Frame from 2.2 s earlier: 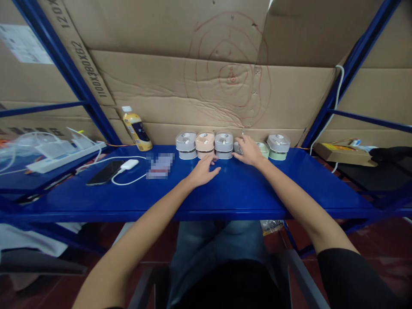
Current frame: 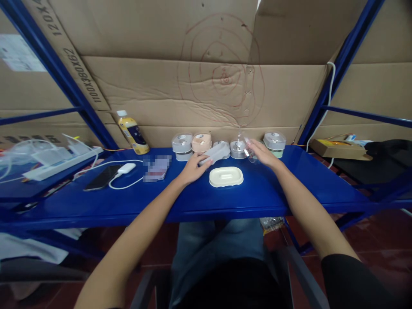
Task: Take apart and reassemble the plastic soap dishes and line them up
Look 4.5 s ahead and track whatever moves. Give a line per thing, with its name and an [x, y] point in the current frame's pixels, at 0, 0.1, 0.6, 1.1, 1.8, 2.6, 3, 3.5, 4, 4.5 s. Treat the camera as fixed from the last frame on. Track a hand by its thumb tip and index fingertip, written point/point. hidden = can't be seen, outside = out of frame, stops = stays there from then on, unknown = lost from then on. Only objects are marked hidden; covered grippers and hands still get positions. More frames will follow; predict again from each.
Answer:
grey soap dish with clear lid: [217, 153] [221, 163] [228, 173] [225, 173] [254, 140] stops
grey soap dish with clear lid: [218, 153] [218, 153] [218, 153] [218, 153] [218, 153] [216, 150] [222, 166] [223, 170] [219, 157] [228, 175]
left hand: [213, 162]/[214, 161] [218, 170]/[219, 166] [226, 188]/[221, 155] [225, 187]/[222, 159] [218, 168]/[214, 154] [216, 166]/[211, 154] [218, 167]/[213, 151] [222, 186]/[220, 155] [218, 166]/[218, 160] [224, 184]/[227, 169]
right hand: [246, 142]/[242, 146] [246, 141]/[243, 145] [232, 177]/[224, 157] [228, 188]/[218, 162] [244, 141]/[260, 132] [215, 165]/[217, 151] [217, 173]/[223, 156] [229, 172]/[223, 154] [243, 150]/[243, 143] [238, 154]/[238, 145]

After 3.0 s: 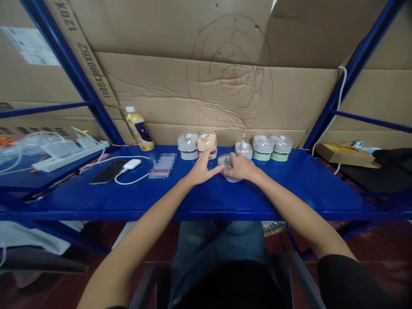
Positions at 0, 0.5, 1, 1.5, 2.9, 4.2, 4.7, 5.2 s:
grey soap dish with clear lid: [230, 167] [230, 171] [225, 157] [233, 175] [230, 173] hidden [225, 150] [225, 150]
peach soap dish with clear lid: [207, 142] [207, 142] [207, 142] [207, 142] [207, 142] [223, 148] [227, 175] [229, 173]
left hand: [223, 168]/[218, 151] [226, 186]/[225, 155] [222, 166]/[222, 161] [228, 185]/[231, 169] [225, 185]/[223, 156] [220, 162]/[223, 144] [224, 192]/[226, 162] [222, 180]/[227, 174]
right hand: [221, 173]/[228, 157] [234, 173]/[228, 154] [249, 151]/[248, 145] [244, 155]/[243, 146] [228, 183]/[227, 161] [234, 149]/[236, 138] [227, 189]/[223, 161] [248, 151]/[249, 145]

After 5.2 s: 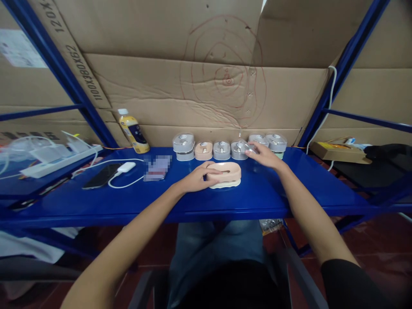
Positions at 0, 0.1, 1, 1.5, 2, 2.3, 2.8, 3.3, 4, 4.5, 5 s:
peach soap dish with clear lid: [225, 173] [224, 169] [224, 174] [224, 176] [233, 145] [236, 142] [237, 142] [238, 143] stops
grey soap dish with clear lid: [183, 142] [183, 142] [183, 142] [183, 142] [183, 142] [183, 142] [184, 141] [187, 140] [223, 178] [216, 159] [223, 177]
left hand: [218, 181]/[223, 174] [217, 177]/[221, 170] [218, 189]/[217, 156] [220, 190]/[220, 161] [211, 168]/[206, 151] [210, 168]/[208, 157] [200, 147]/[191, 134] [194, 146]/[187, 135] [216, 189]/[222, 166] [207, 167]/[211, 164] [217, 188]/[222, 176]
right hand: [243, 151]/[245, 145] [243, 151]/[244, 145] [223, 183]/[219, 161] [223, 189]/[217, 165] [232, 155]/[237, 138] [230, 144]/[241, 135] [222, 139]/[235, 133] [240, 141]/[240, 141] [234, 169]/[230, 155] [239, 155]/[239, 148] [235, 162]/[234, 148]

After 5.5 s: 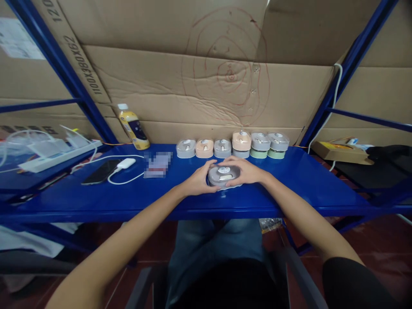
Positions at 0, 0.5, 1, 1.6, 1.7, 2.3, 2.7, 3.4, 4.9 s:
grey soap dish with clear lid: [224, 175] [221, 169] [224, 139] stops
grey soap dish with clear lid: [186, 149] [186, 149] [186, 149] [186, 149] [184, 148] [186, 153] [212, 177] [227, 175] [227, 175]
left hand: [220, 190]/[220, 161] [217, 182]/[214, 157] [229, 144]/[214, 134] [215, 145]/[208, 133] [207, 148]/[201, 137] [193, 163]/[184, 150] [209, 192]/[212, 170] [221, 183]/[227, 175] [222, 192]/[218, 152]
right hand: [226, 188]/[216, 165] [236, 160]/[229, 148] [266, 132]/[256, 137] [262, 134]/[254, 140] [261, 134]/[253, 141] [257, 138]/[252, 145] [228, 180]/[224, 157] [242, 156]/[244, 149] [227, 188]/[219, 162]

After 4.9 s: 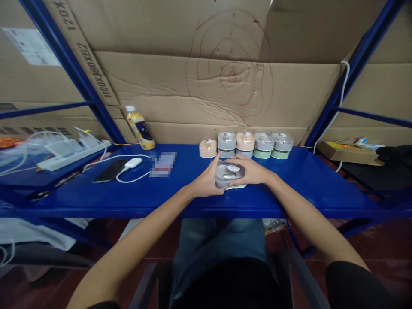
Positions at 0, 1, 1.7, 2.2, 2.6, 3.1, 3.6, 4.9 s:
peach soap dish with clear lid: [208, 149] [208, 149] [210, 148] [202, 166] [219, 183] [223, 181] [218, 177] [225, 182]
grey soap dish with clear lid: [230, 174] [228, 177] [230, 167] [230, 167] [235, 163] stops
left hand: [225, 191]/[221, 152] [226, 191]/[225, 159] [216, 153]/[210, 141] [202, 176]/[196, 161] [218, 197]/[218, 167] [216, 189]/[224, 183] [206, 184]/[211, 176] [228, 196]/[215, 162]
right hand: [230, 187]/[222, 162] [227, 191]/[218, 166] [229, 177]/[230, 157] [229, 169]/[230, 150] [220, 199]/[213, 167] [238, 158]/[240, 145] [236, 160]/[237, 146] [227, 196]/[218, 174]

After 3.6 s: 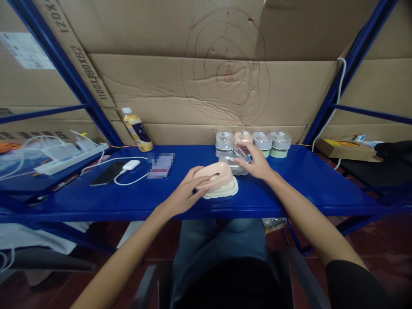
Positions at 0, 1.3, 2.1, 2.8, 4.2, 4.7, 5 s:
grey soap dish with clear lid: [262, 140] [262, 140] [262, 140] [262, 140] [262, 140] [262, 140] [254, 140]
peach soap dish with clear lid: [216, 178] [223, 182] [222, 184] [215, 182] [203, 154] [208, 154] [201, 154]
grey soap dish with clear lid: [234, 167] [234, 167] [229, 163] [223, 161] [200, 143] [205, 141] [198, 141]
green soap dish with clear lid: [265, 153] [265, 153] [265, 153] [265, 153] [265, 153] [265, 153] [253, 154]
grey soap dish with clear lid: [281, 140] [281, 140] [281, 140] [281, 140] [281, 140] [274, 140] [272, 140]
left hand: [204, 184]/[210, 177] [226, 196]/[213, 162] [219, 199]/[214, 170] [212, 195]/[207, 166] [209, 152]/[193, 147] [207, 147]/[198, 145] [199, 144]/[192, 146]
right hand: [234, 160]/[235, 145] [226, 196]/[217, 174] [232, 163]/[230, 154] [229, 173]/[229, 149] [280, 131]/[276, 134] unknown

